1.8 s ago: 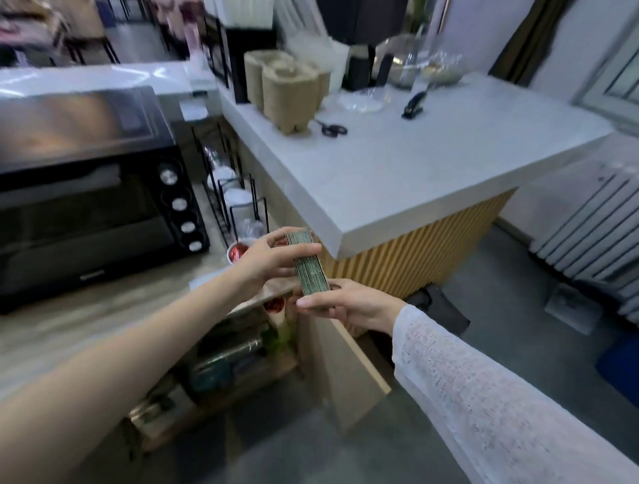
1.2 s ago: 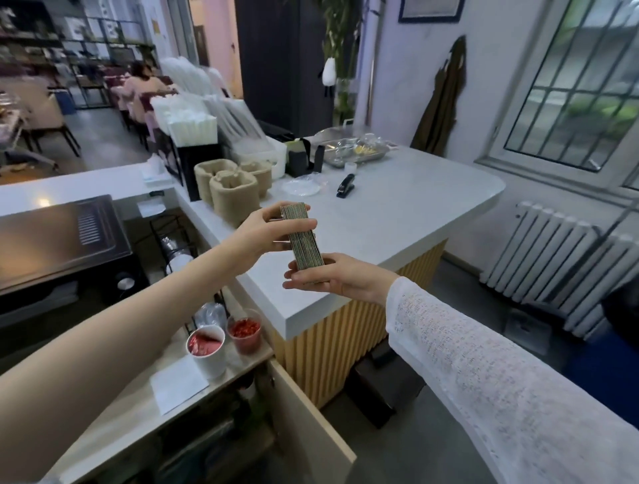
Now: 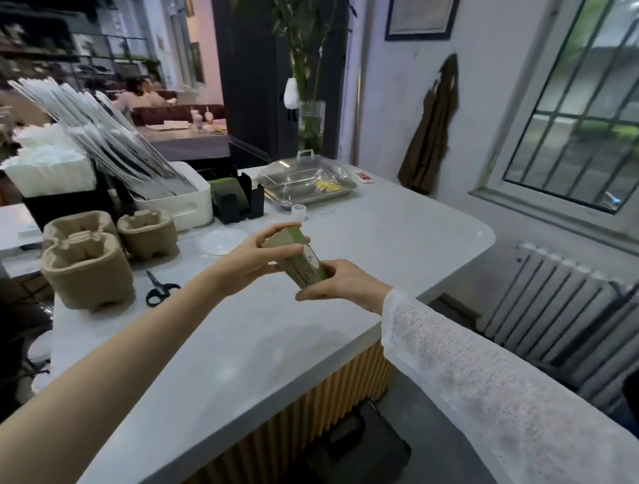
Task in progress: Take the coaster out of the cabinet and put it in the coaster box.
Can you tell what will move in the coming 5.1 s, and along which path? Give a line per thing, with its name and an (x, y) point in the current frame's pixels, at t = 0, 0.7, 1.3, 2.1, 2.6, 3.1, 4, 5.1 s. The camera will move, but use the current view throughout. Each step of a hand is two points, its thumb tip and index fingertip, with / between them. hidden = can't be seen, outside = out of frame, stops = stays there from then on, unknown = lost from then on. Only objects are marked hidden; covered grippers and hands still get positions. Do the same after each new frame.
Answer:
stack of green cardboard coasters: (298, 257) (323, 245) (298, 206) (243, 180) (260, 149) (257, 161) (246, 167) (245, 161)
left hand: (300, 252)/(304, 228) (316, 240)/(319, 228) (287, 202)/(292, 193) (244, 171)/(243, 171) (233, 170)/(235, 164) (238, 184)/(231, 176) (237, 187)/(225, 169) (248, 176)/(231, 159)
right hand: (296, 295)/(300, 278) (344, 264)/(342, 247) (311, 223)/(310, 202) (257, 188)/(251, 171) (261, 159)/(264, 156) (254, 166)/(258, 162) (251, 169)/(251, 166) (246, 152)/(250, 147)

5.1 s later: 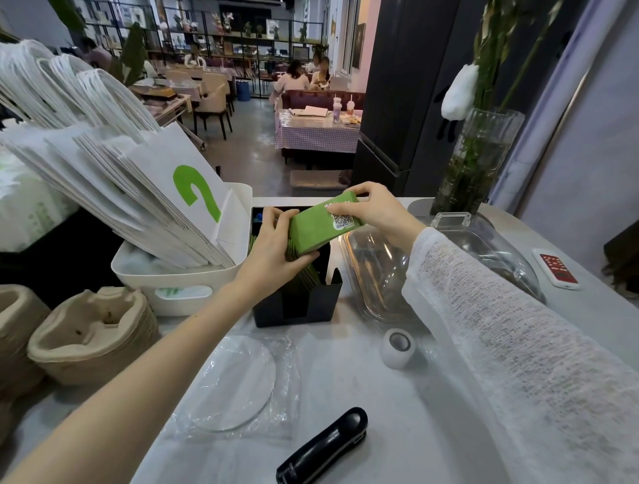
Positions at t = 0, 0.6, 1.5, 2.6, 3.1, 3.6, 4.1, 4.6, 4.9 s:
stack of green cardboard coasters: (323, 224) (321, 227) (306, 254) (298, 261) (300, 266) (300, 268) (288, 263) (293, 260) (294, 262)
left hand: (318, 253)/(299, 213) (312, 267)/(298, 218) (294, 264)/(293, 240) (300, 267)/(294, 232) (303, 269)/(305, 229) (301, 263)/(308, 227) (264, 248)/(289, 234) (273, 261)/(306, 237) (269, 249)/(288, 226)
right hand: (328, 210)/(342, 195) (323, 215)/(311, 207) (300, 238)/(286, 239) (306, 266)/(314, 250) (308, 269)/(313, 264) (300, 279)/(311, 282) (293, 279)/(291, 284) (300, 277)/(283, 278) (322, 251)/(306, 265)

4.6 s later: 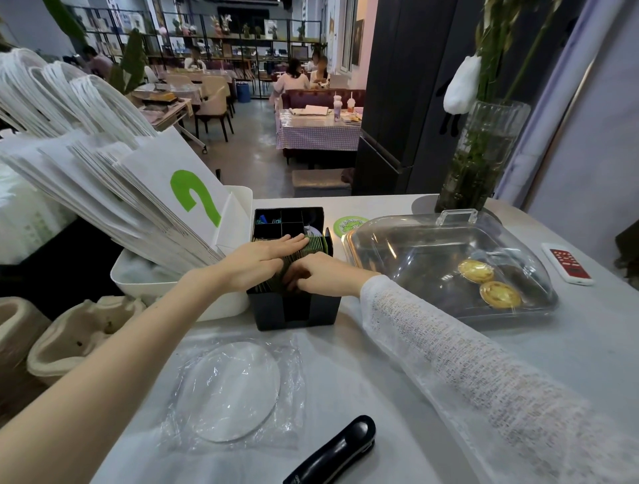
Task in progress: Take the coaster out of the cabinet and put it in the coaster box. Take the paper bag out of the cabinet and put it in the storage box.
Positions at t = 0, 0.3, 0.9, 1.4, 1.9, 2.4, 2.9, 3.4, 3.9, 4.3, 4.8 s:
left hand: (274, 265)/(307, 240) (270, 253)/(289, 229) (280, 254)/(299, 230) (270, 258)/(294, 230) (280, 257)/(299, 231) (271, 257)/(292, 228) (238, 300)/(255, 270) (230, 377)/(253, 348) outside outside unknown
right hand: (303, 280)/(285, 282) (324, 254)/(308, 269) (325, 254)/(309, 233) (322, 254)/(308, 232) (328, 256)/(310, 231) (335, 258)/(314, 231) (341, 285)/(331, 274) (329, 367)/(322, 345) outside outside unknown

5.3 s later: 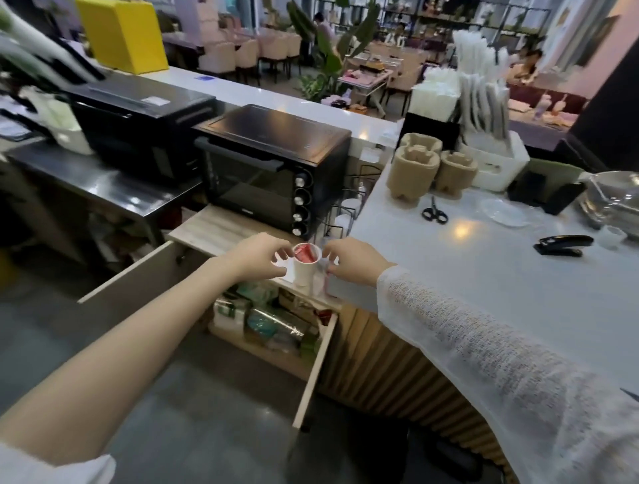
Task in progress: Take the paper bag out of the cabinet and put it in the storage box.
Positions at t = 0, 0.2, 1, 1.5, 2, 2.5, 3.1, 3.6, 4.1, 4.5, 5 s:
left hand: (285, 270)/(291, 259) (229, 271)/(232, 267) (170, 267)/(169, 267) (188, 261)/(188, 262) (203, 284)/(204, 285) (228, 313)/(228, 313) (252, 321)/(253, 319) (264, 301)/(266, 302) (282, 281)/(283, 277) (290, 271)/(290, 268) (292, 267)/(295, 263)
right hand: (328, 263)/(324, 259) (283, 264)/(280, 262) (215, 261)/(217, 263) (215, 257)/(217, 261) (232, 294)/(234, 300) (247, 317)/(252, 319) (277, 330)/(285, 329) (289, 300)/(287, 308) (314, 301)/(324, 301) (320, 296)/(333, 299) (319, 293)/(332, 296)

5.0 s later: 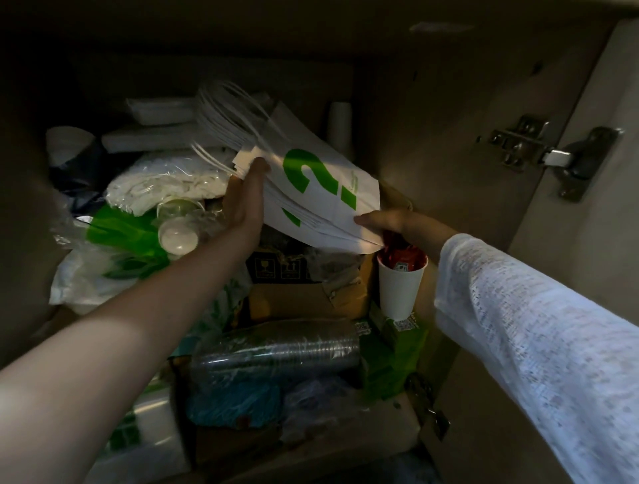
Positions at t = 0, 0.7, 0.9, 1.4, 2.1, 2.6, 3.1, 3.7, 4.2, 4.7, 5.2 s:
stack of white paper bags with green question mark: (312, 185) (312, 162) (310, 163) (276, 190) (260, 260) (246, 247) (196, 281) (202, 299) (216, 300) (214, 290) (221, 266)
left hand: (267, 158)/(262, 168) (257, 166)/(242, 156) (250, 175)/(235, 163) (192, 213)/(189, 199) (151, 270)/(153, 263) (137, 274)/(173, 257) (131, 296)/(148, 282) (133, 294)/(150, 285) (137, 291)/(160, 284) (149, 305)/(159, 282) (114, 271)/(167, 255)
right hand: (351, 217)/(370, 220) (375, 186)/(407, 194) (374, 187)/(399, 191) (340, 246)/(339, 230) (313, 303)/(308, 289) (278, 301)/(285, 276) (220, 324)/(229, 276) (245, 277)/(252, 278) (264, 289)/(280, 262) (259, 284)/(279, 259) (308, 254)/(293, 268)

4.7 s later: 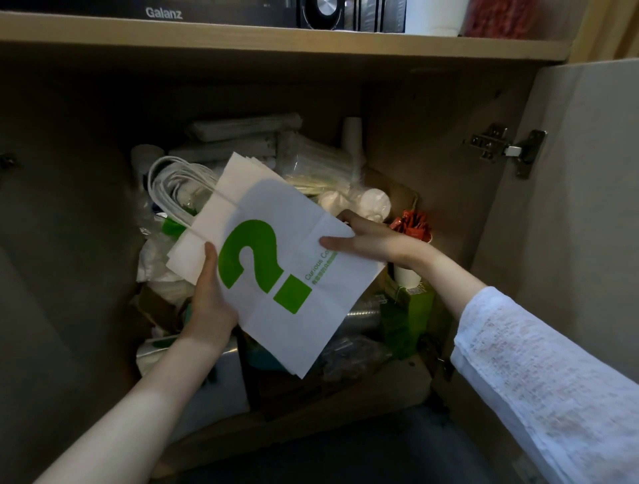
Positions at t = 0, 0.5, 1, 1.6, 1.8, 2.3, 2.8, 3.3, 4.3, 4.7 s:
stack of white paper bags with green question mark: (272, 259) (276, 242) (296, 238) (310, 247) (327, 246) (368, 268) (399, 248) outside hidden hidden
left hand: (238, 262)/(237, 251) (224, 233)/(249, 228) (222, 223)/(245, 218) (237, 229)/(260, 228) (250, 223)/(269, 229) (245, 231)/(270, 287) (205, 187)/(248, 281) unknown
right hand: (319, 240)/(327, 228) (346, 225)/(332, 239) (362, 223)/(353, 224) (373, 225)/(365, 236) (388, 222)/(381, 239) (437, 220)/(433, 251) (488, 180)/(471, 241) outside/(404, 50) unknown

